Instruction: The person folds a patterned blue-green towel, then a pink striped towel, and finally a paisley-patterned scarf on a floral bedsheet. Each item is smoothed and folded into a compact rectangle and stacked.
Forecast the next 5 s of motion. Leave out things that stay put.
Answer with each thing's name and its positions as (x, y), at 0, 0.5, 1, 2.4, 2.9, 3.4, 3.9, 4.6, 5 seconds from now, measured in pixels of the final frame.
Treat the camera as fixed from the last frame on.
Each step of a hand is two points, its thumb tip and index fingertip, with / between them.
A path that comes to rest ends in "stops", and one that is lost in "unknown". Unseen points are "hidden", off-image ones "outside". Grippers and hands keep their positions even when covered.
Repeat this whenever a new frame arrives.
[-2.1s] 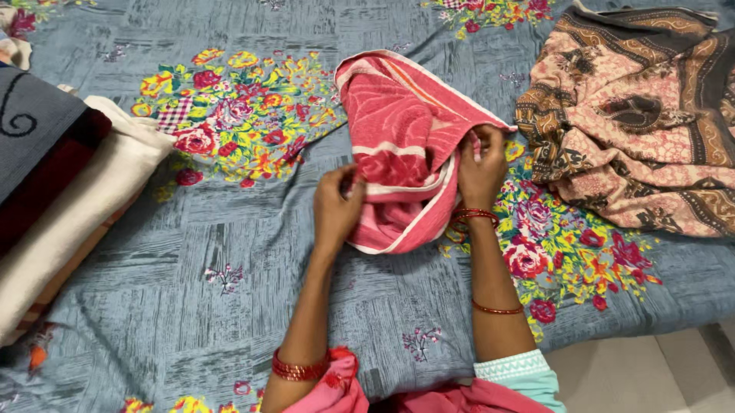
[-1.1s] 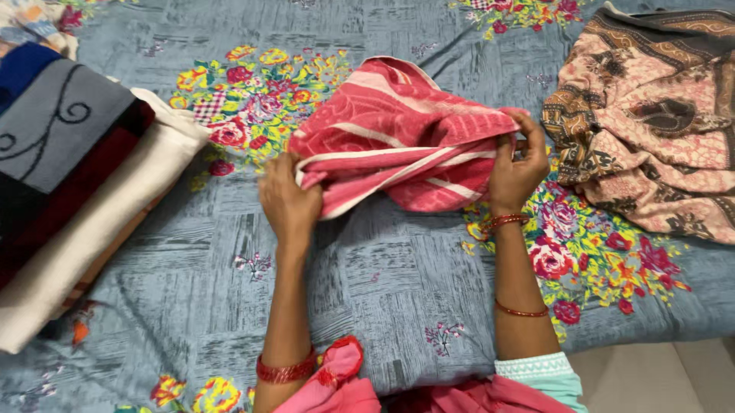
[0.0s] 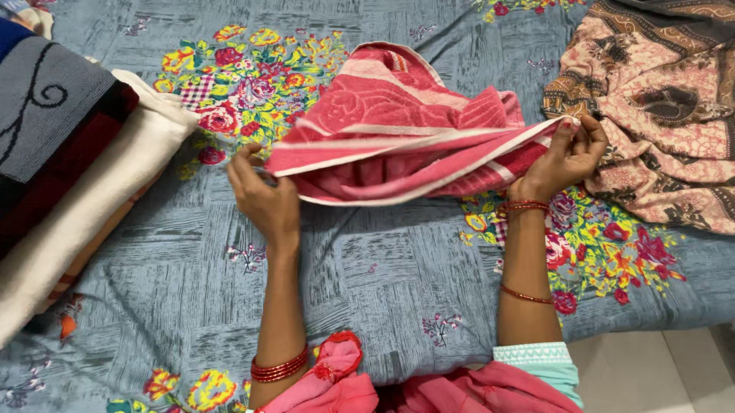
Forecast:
pink striped towel: (408, 132) (386, 137) (383, 154) outside (399, 143) (403, 168) (398, 164) (398, 166) (391, 161)
left hand: (276, 165)/(260, 152) (266, 163)/(236, 149) (245, 160)/(241, 146) outside (242, 218)/(261, 201) (305, 159)/(277, 150) (298, 154)/(272, 143) (296, 155)/(268, 142) (405, 209)/(389, 196)
right hand: (567, 120)/(583, 119) (518, 130)/(514, 129) (488, 221)/(472, 186) outside (548, 245)/(532, 227) (506, 156)/(524, 148) (512, 146)/(529, 146) (530, 158)/(543, 162) (525, 153)/(533, 176)

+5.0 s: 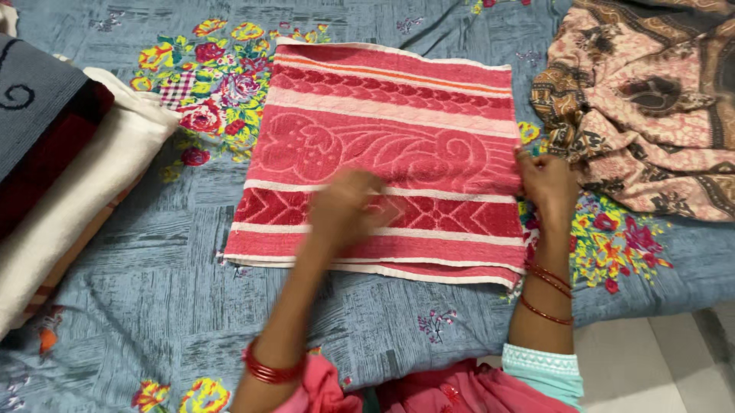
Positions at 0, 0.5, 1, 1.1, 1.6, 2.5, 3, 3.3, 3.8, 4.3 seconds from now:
pink striped towel: (381, 158) (388, 160) (389, 159) (390, 159) (391, 159) (388, 158) (389, 158) (389, 155) (389, 167) (401, 165)
left hand: (397, 209)/(380, 196) (474, 274)/(470, 265) (467, 258)/(462, 255) (474, 269)/(462, 258) (479, 288)/(470, 272) (338, 234)/(303, 234) (368, 268)/(365, 255) (371, 273)/(364, 262) (325, 146)/(318, 144) (281, 144)/(266, 134)
right hand: (517, 149)/(525, 173) (517, 177)/(529, 156) (518, 170)/(522, 165) (519, 171)/(521, 163) (516, 185)/(519, 173) (437, 224)/(437, 156) (416, 272)/(420, 251) (414, 266)/(405, 244) (378, 152)/(379, 135) (299, 54)/(291, 43)

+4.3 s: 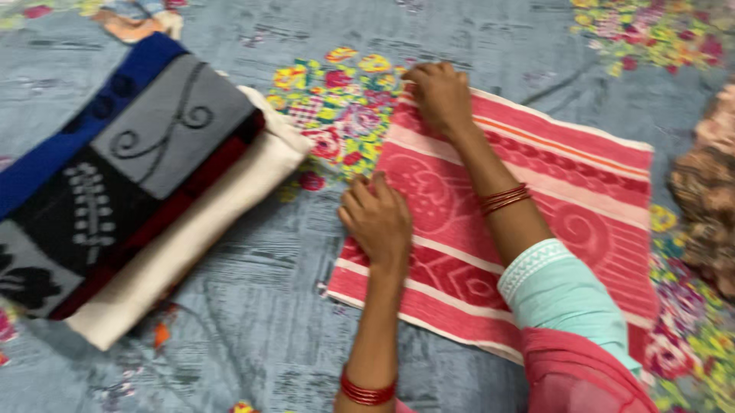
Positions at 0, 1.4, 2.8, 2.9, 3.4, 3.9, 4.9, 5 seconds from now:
pink striped towel: (505, 224) (488, 214) (476, 210) (467, 204) (438, 198) (438, 199) (428, 195) (426, 196)
left hand: (388, 186)/(377, 174) (376, 197)/(355, 192) (564, 308)/(560, 296) (526, 292)/(523, 289) (402, 265)/(405, 259) (398, 273)/(392, 281) (371, 277)/(349, 269) (367, 281)/(344, 269)
right hand: (412, 91)/(406, 79) (553, 200)/(574, 185) (602, 172)/(606, 156) (573, 158)/(576, 141) (446, 116)/(451, 102) (429, 99)/(457, 102) (400, 89)/(409, 85) (419, 100)/(427, 94)

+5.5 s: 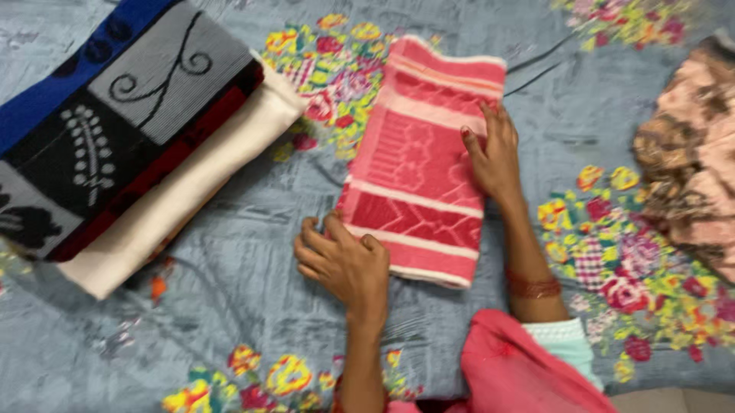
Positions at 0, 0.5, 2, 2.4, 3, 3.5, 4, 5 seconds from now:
pink striped towel: (423, 163) (428, 160) (443, 163) (440, 154) (451, 144) (482, 90) (446, 139) (453, 132)
left hand: (361, 234)/(337, 215) (383, 137)/(361, 123) (379, 101)/(384, 99) (395, 105)/(392, 105) (397, 103)/(394, 90) (417, 103)/(404, 95) (384, 133)/(377, 162) (398, 115)/(384, 106)
right hand: (462, 133)/(483, 107) (499, 135)/(496, 148) (533, 127)/(522, 111) (518, 119)/(517, 114) (535, 114)/(538, 99) (557, 98)/(571, 82) (540, 124)/(510, 148) (513, 94)/(506, 101)

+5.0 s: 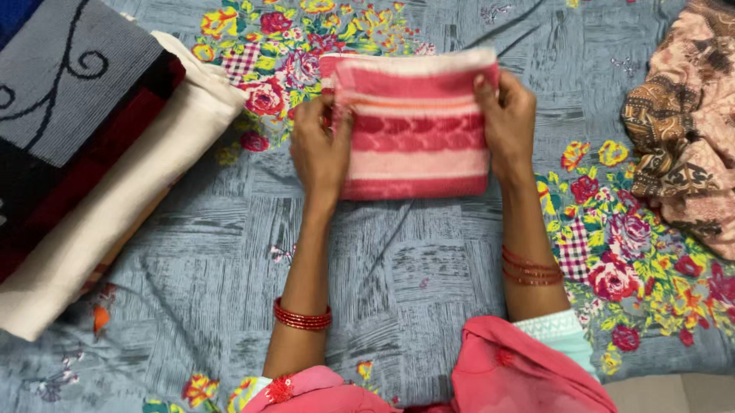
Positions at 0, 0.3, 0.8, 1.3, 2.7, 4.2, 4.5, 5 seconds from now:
pink striped towel: (411, 126) (401, 125) (392, 126) (391, 132) (405, 137) (399, 147) (395, 146) (385, 145)
left hand: (346, 111)/(330, 101) (333, 109)/(313, 87) (398, 165)/(369, 125) (330, 148)/(305, 140) (338, 148)/(309, 133) (303, 149)/(316, 138) (290, 149)/(320, 134) (289, 143)/(316, 127)
right hand: (477, 78)/(470, 86) (455, 73)/(470, 58) (413, 141)/(456, 103) (450, 129)/(470, 116) (478, 127)/(474, 85) (473, 134)/(455, 130) (485, 124)/(453, 115) (495, 110)/(430, 111)

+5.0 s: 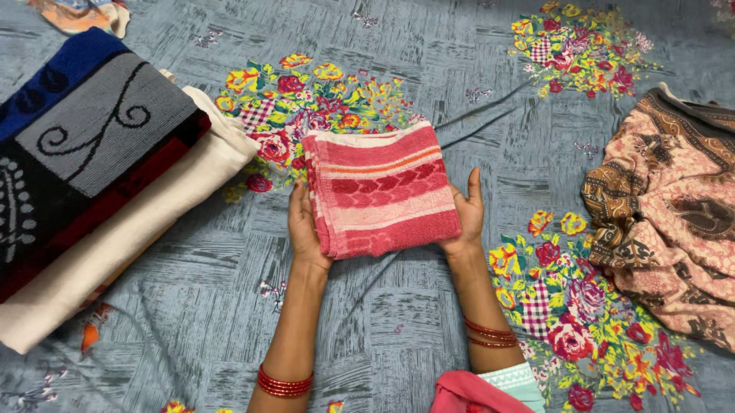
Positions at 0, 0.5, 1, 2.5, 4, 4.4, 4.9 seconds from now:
pink striped towel: (382, 192) (381, 191) (345, 181) (23, 166) hidden hidden hidden
peach and brown paisley scarf: (671, 216) (671, 216) (671, 216) (671, 216) outside outside (732, 234)
left hand: (299, 183)/(323, 171) (329, 198)/(328, 170) (293, 200)/(284, 156) (296, 205)/(256, 166) (567, 284)/(578, 251) (575, 270)/(581, 240) (523, 238)/(524, 207)
right hand: (479, 170)/(423, 165) (482, 171)/(422, 161) (440, 163)/(399, 145) (300, 204)/(299, 157) (641, 248)/(670, 250) (699, 256)/(733, 259) (540, 236)/(552, 222)

